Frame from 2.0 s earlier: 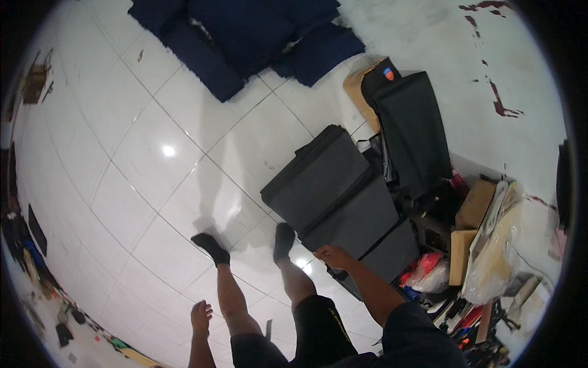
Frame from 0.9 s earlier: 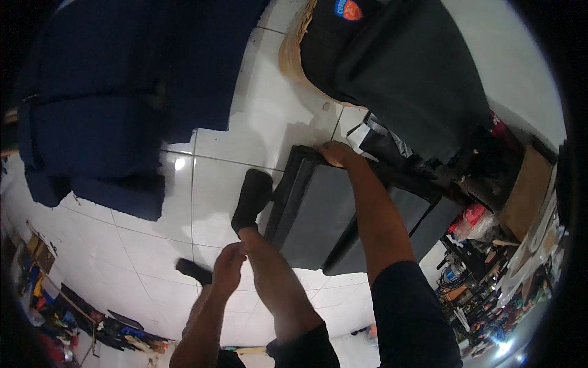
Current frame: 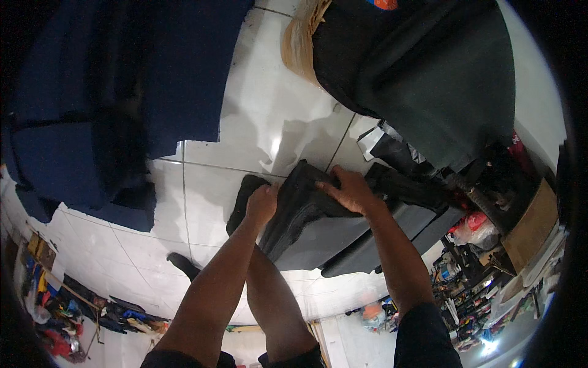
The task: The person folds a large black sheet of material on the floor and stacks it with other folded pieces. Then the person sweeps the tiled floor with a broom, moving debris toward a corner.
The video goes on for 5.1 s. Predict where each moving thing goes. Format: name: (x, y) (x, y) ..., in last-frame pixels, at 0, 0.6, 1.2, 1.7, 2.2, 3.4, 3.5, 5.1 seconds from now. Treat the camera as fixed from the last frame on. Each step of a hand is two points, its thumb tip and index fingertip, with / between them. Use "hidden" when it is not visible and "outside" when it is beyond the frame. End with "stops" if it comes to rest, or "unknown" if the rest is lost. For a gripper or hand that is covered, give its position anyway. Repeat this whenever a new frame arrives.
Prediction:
stack of folded dark gray sheets: (307, 219) (314, 239) (318, 229) (309, 220) (314, 218) hidden hidden hidden
left hand: (278, 192)/(275, 190) (336, 171)/(328, 185) (372, 172)/(351, 178) (309, 143)/(301, 137) (302, 162)/(292, 159) (200, 364)/(203, 358) (198, 361)/(199, 355) (136, 327)/(138, 324)
right hand: (319, 185)/(334, 173) (319, 239)/(335, 218) (310, 213)/(323, 188) (301, 172)/(314, 162) (334, 164)/(337, 165) (171, 346)/(177, 335) (178, 343)/(179, 328) (102, 309)/(101, 307)

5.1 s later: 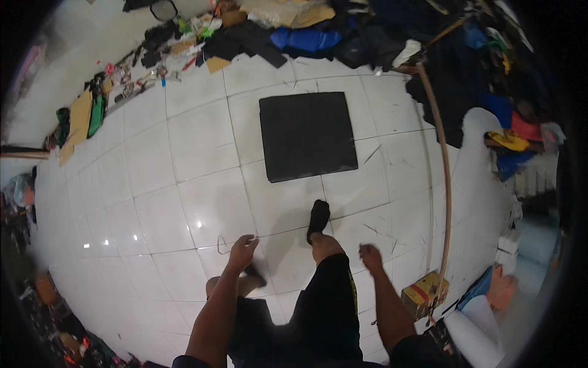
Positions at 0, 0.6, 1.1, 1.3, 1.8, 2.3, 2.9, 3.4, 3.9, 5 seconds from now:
black sheet of material: (308, 135) (304, 132) (305, 134) (308, 134) (312, 132) (312, 132) (312, 132) (314, 127) (318, 129) (322, 131)
left hand: (256, 241)/(251, 237) (279, 172)/(266, 170) (271, 171)/(260, 169) (285, 180)/(277, 164) (293, 175)/(297, 158) (327, 170)/(334, 155) (331, 166)/(341, 149) (342, 156)/(342, 145) (343, 152)/(349, 139) (336, 154)/(339, 146)
right hand: (361, 246)/(362, 252) (352, 155)/(358, 149) (360, 157)/(365, 153) (356, 153)/(359, 153) (355, 170)/(354, 169) (347, 165)/(348, 162) (344, 171)/(346, 166) (341, 157)/(342, 154) (338, 158)/(346, 153) (344, 161)/(354, 160)

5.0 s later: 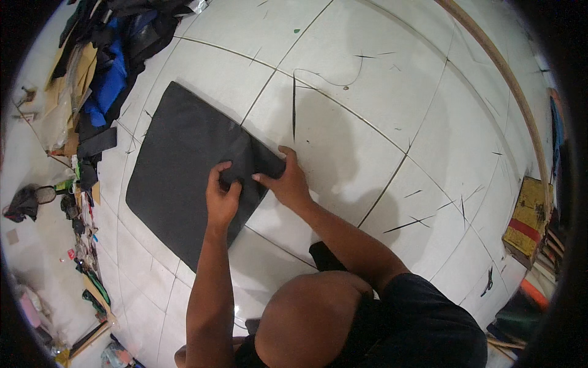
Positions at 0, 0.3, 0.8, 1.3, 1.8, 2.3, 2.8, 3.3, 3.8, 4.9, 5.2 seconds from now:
left hand: (236, 183)/(230, 165) (241, 178)/(232, 163) (237, 172)/(234, 164) (234, 172)/(234, 164) (252, 174)/(249, 150) (272, 170)/(280, 153) (275, 173)/(267, 158) (265, 164)/(274, 153) (254, 169)/(254, 159) (242, 169)/(248, 155) (244, 194)/(210, 176)
right hand: (263, 175)/(284, 150) (261, 183)/(283, 153) (288, 155)/(292, 152) (291, 150)/(292, 149) (292, 173)/(296, 161) (294, 173)/(296, 163) (294, 172)/(296, 164) (295, 172)/(296, 164) (294, 172)/(295, 165) (275, 196)/(268, 181) (272, 188)/(254, 180)

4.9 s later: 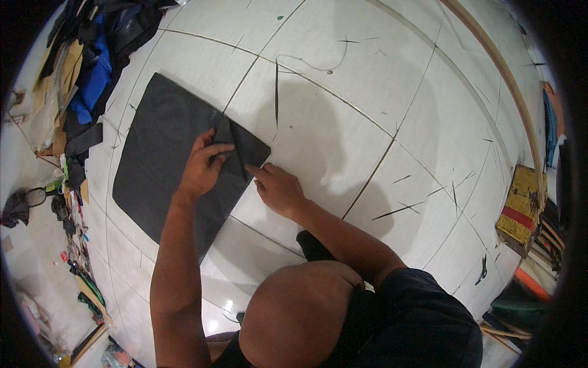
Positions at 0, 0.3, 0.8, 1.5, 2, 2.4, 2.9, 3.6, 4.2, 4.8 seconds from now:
black sheet of material: (182, 163) (180, 167) (174, 170) (176, 170) (175, 171) (175, 170) (174, 171) (169, 179) (157, 200) (164, 192)
left hand: (224, 157)/(231, 143) (227, 182)/(192, 165) (215, 185)/(196, 166) (226, 190)/(222, 185) (223, 188)/(218, 180) (222, 189)/(216, 180) (210, 185)/(200, 179) (224, 193)/(187, 176) (185, 245)/(172, 243) (177, 236)/(174, 239)
right hand: (259, 183)/(251, 168) (256, 176)/(238, 169) (265, 166)/(250, 153) (240, 157)/(238, 144) (247, 148)/(242, 126) (246, 152)/(249, 135) (225, 131)/(228, 118) (220, 118)/(235, 134) (188, 203)/(178, 173) (190, 202)/(197, 176)

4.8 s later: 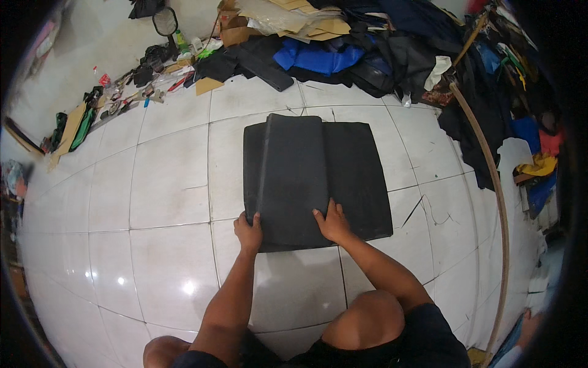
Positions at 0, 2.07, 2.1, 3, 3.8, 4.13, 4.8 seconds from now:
black sheet of material: (294, 181) (279, 186) (278, 186) (188, 235) stops
black sheet of material: (345, 182) (345, 182) (345, 182) (317, 186) (317, 184) (333, 212) (336, 210)
left hand: (259, 215)/(245, 212) (254, 239)/(259, 248) (256, 241)/(270, 250) (167, 280)/(172, 271) (261, 221)/(250, 222) (280, 250)/(275, 243) (279, 172)/(268, 156)
right hand: (317, 211)/(333, 202) (300, 208)/(309, 202) (298, 206)/(305, 202) (381, 211)/(393, 210) (377, 209)/(380, 203) (393, 234)/(394, 226) (397, 245)/(399, 237)

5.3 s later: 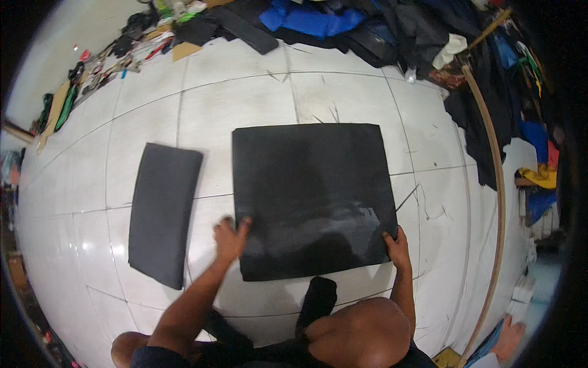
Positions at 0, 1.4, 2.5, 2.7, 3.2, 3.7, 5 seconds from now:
black sheet of material: (312, 201) (276, 202) (299, 135) (326, 136) (318, 145) (168, 214) (167, 216)
left hand: (248, 225)/(225, 220) (259, 230)/(254, 223) (251, 213)/(240, 195) (255, 213)/(244, 192) (265, 202)/(258, 183) (170, 235)/(179, 223) (156, 257)/(167, 262)
right hand: (385, 233)/(386, 227) (294, 223)/(305, 214) (341, 209)/(357, 185) (351, 216)/(366, 190) (329, 198)/(345, 177) (164, 177)/(142, 169) (168, 155)/(190, 141)

